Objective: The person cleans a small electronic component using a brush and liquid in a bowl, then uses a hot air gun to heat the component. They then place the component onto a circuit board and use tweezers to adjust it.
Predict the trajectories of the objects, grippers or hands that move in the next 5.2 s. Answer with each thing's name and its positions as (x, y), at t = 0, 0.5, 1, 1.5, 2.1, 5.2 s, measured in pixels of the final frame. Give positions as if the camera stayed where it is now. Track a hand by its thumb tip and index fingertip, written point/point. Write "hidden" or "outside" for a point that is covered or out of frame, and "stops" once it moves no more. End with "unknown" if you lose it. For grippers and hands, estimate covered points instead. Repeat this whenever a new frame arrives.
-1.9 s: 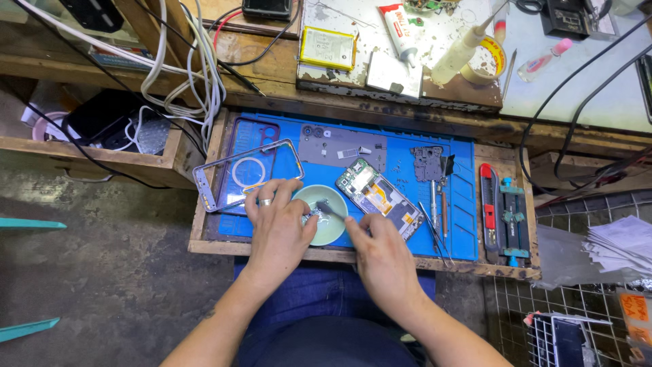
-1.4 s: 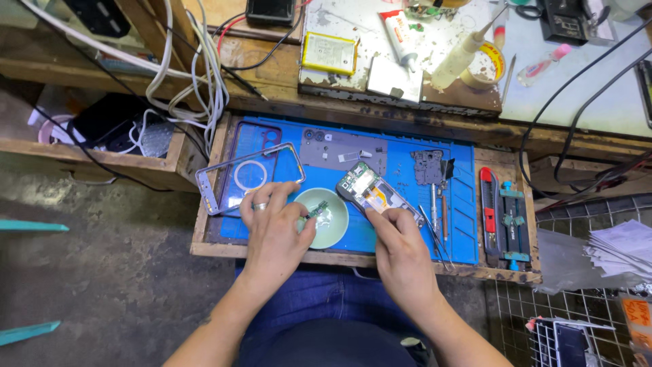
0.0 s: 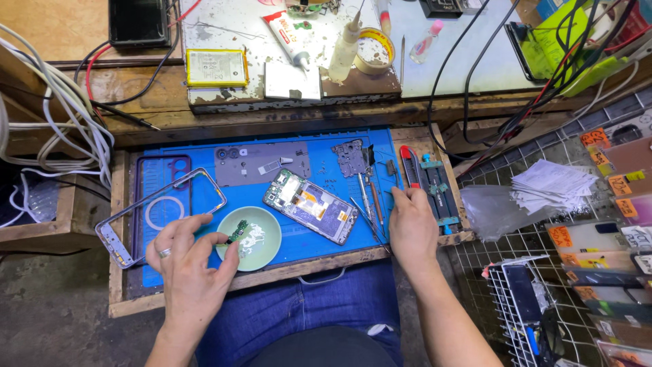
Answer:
orange and black brush: (397, 185) (393, 188) (397, 201) stops
light green bowl: (250, 239) (250, 239) (250, 239) (250, 242) (406, 56) (358, 54)
right hand: (397, 206)/(396, 190) (394, 204)/(397, 188) (350, 225)/(347, 210) (277, 250)/(277, 248) (422, 75)/(420, 77) outside

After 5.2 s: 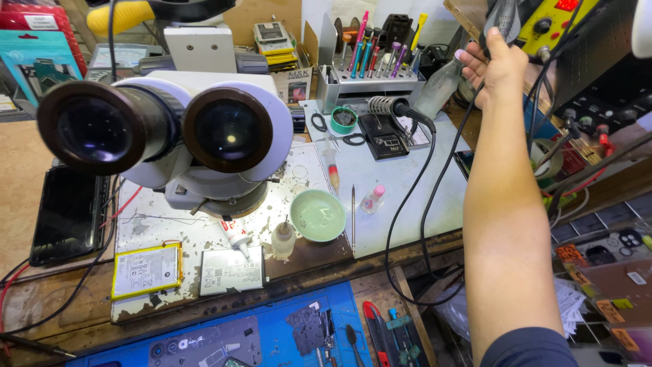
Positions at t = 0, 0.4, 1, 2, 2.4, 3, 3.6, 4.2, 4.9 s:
black hot air gun: (499, 25) (487, 45) (525, 251) outside outside outside outside outside outside
right hand: (500, 28)/(492, 39) (497, 48)/(490, 49) (533, 281)/(512, 253) outside outside outside outside outside outside

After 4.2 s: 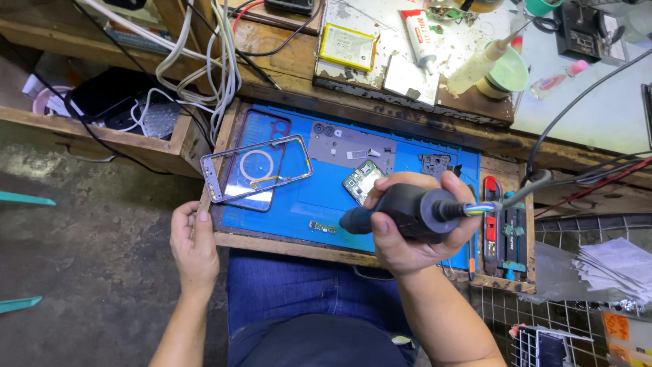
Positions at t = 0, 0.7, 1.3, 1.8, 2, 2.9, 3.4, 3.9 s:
black hot air gun: (400, 213) (392, 216) (380, 218) (369, 210) (362, 205) (365, 209) (379, 209) (396, 217)
left hand: (202, 213)/(202, 207) (203, 213)/(205, 204) (204, 214)/(205, 204) (202, 214)/(203, 204) (202, 215)/(204, 204) (204, 214)/(206, 203) (204, 214)/(206, 203) (236, 229)/(218, 220)
right hand: (373, 219)/(449, 180) (361, 221)/(437, 182) (345, 225)/(421, 181) (338, 218)/(409, 174) (329, 215)/(401, 172) (331, 217)/(405, 173) (344, 214)/(420, 175) (363, 220)/(437, 187)

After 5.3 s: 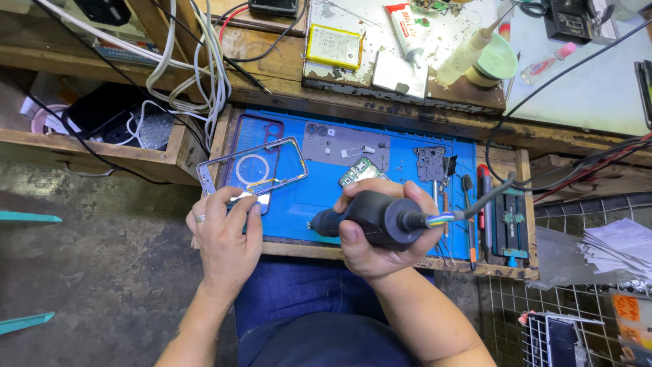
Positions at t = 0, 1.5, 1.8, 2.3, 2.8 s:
black hot air gun: (373, 219) (369, 217) (383, 215) (416, 195) (415, 223)
left hand: (259, 209)/(255, 199) (262, 208)/(256, 197) (263, 207)/(258, 196) (306, 229)/(300, 214) (308, 233)/(306, 225)
right hand: (342, 225)/(418, 191) (336, 221)/(409, 188) (347, 214)/(419, 188) (386, 190)/(470, 172) (396, 222)/(480, 198)

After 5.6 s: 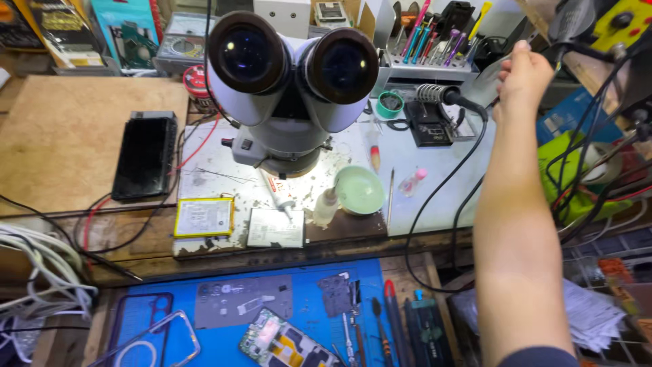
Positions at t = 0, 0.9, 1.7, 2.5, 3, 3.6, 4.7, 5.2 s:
opened phone body: (288, 348) (288, 348) (291, 359) (286, 352) outside outside outside outside
black tweezers: hidden (341, 358) hidden hidden hidden hidden (351, 365) outside
right hand: (528, 36)/(516, 53) outside (289, 366)/(276, 360) outside outside outside outside/(360, 357) outside

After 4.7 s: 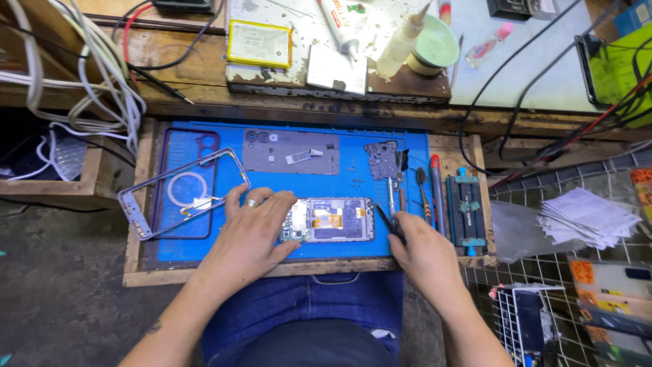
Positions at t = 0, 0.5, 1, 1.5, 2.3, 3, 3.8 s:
black tweezers: (388, 221) (331, 217) (324, 215) (323, 215) (322, 209) (370, 204) (341, 205)
right hand: (391, 236)/(398, 215) (335, 232)/(328, 218) (331, 236)/(318, 221) (328, 231)/(318, 217) (331, 224)/(325, 210) (369, 210)/(366, 196) (337, 211)/(331, 200)

